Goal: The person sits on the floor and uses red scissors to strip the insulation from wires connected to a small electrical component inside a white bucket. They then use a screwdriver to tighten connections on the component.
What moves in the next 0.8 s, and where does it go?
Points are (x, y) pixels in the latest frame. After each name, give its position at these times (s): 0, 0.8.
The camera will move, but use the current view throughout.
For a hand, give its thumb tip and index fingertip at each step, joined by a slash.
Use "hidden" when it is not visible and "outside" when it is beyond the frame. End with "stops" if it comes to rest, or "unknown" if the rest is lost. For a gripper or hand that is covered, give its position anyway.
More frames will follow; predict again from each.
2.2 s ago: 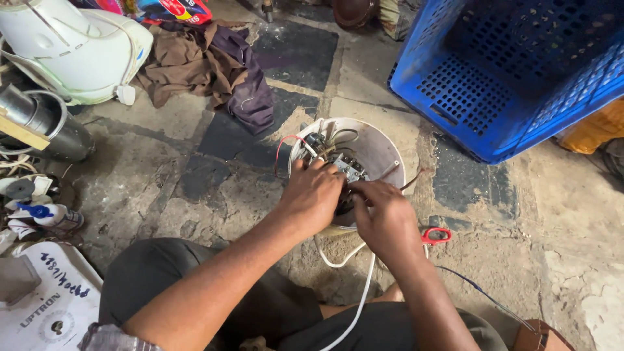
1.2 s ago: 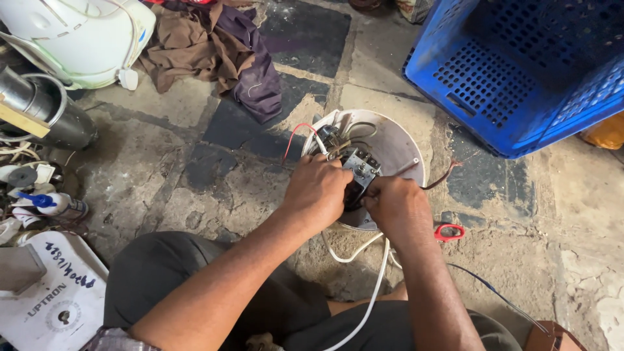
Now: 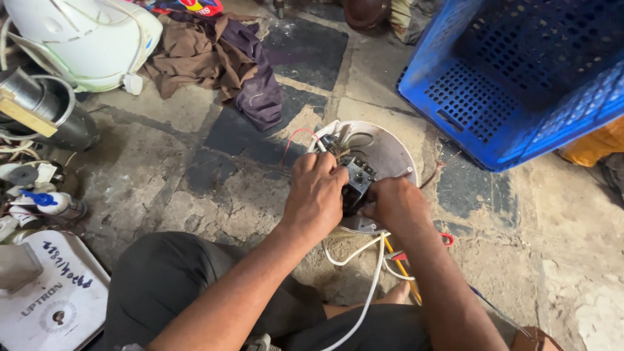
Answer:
left hand: (335, 188)/(339, 182) (338, 194)/(343, 196)

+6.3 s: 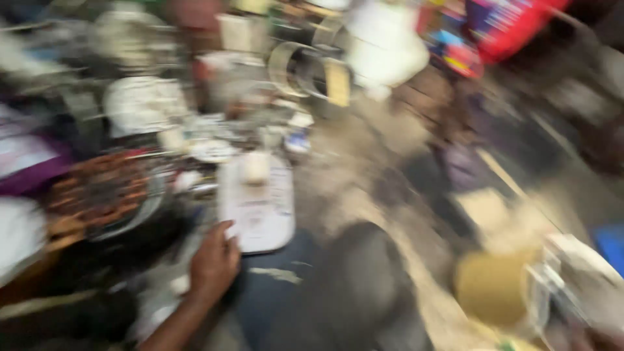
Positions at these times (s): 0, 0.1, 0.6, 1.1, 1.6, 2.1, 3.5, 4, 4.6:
white and beige bucket-like housing with motor and wires: hidden (557, 304) (591, 323) (560, 308) (562, 308) (566, 312) (569, 313) (564, 311) (565, 309)
left hand: (234, 241)/(229, 222) (261, 241)/(261, 224) (558, 320)/(564, 318) (521, 304)/(521, 306) (524, 302)/(521, 302) (533, 306)/(532, 306) (536, 312)/(546, 306) (532, 319)/(534, 307) (540, 318)/(543, 309)

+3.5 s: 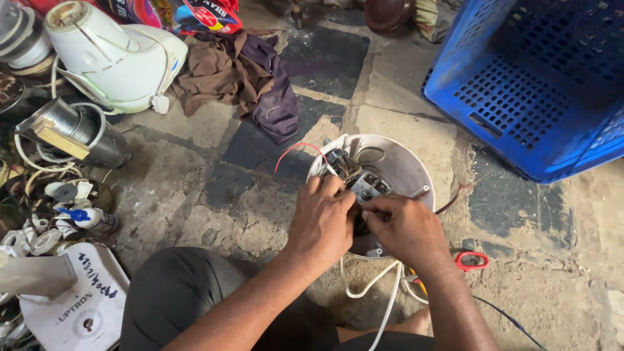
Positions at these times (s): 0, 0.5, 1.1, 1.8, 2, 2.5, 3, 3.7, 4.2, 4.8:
white and beige bucket-like housing with motor and wires: (371, 197) (369, 197) (367, 195) (370, 209) (371, 212) (371, 211) (372, 213) (370, 214) (358, 211) (366, 212)
left hand: (346, 217)/(348, 206) (350, 224)/(347, 212) (355, 218)/(353, 209) (341, 217)/(345, 218) (338, 221)/(342, 221) (334, 224)/(336, 214) (331, 218)/(342, 209) (324, 219)/(325, 204) (270, 219)/(265, 207) (278, 228)/(275, 215)
right hand: (367, 218)/(367, 206) (367, 220)/(368, 211) (415, 233)/(437, 226) (370, 270)/(373, 266) (375, 276)/(380, 266) (351, 227)/(353, 212) (350, 230)/(354, 219) (352, 228)/(354, 220) (347, 221)/(348, 216) (353, 224)/(354, 221)

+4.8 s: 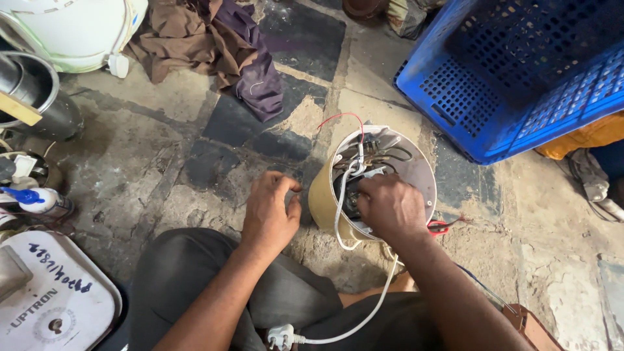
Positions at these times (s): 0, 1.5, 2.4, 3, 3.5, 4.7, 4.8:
left hand: (296, 200)/(295, 188) (301, 208)/(300, 195) (340, 185)/(341, 176) (327, 176)/(323, 165) (322, 184)/(320, 173) stops

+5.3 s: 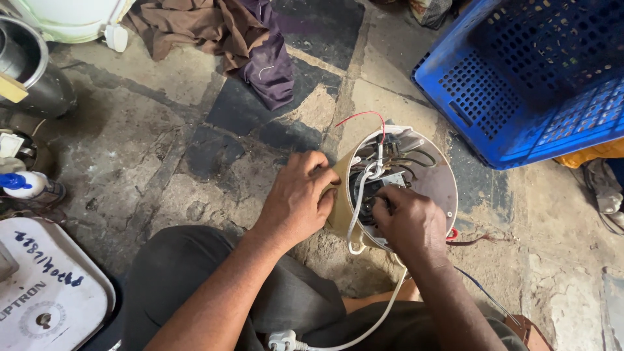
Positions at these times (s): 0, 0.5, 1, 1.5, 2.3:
left hand: (330, 195)/(332, 181) (329, 196)/(332, 180) (370, 198)/(367, 199) (362, 183)/(359, 186) (357, 188)/(353, 193)
right hand: (379, 200)/(379, 195) (379, 201)/(378, 194) (382, 213)/(378, 198) (380, 214)/(373, 194) (394, 214)/(396, 198)

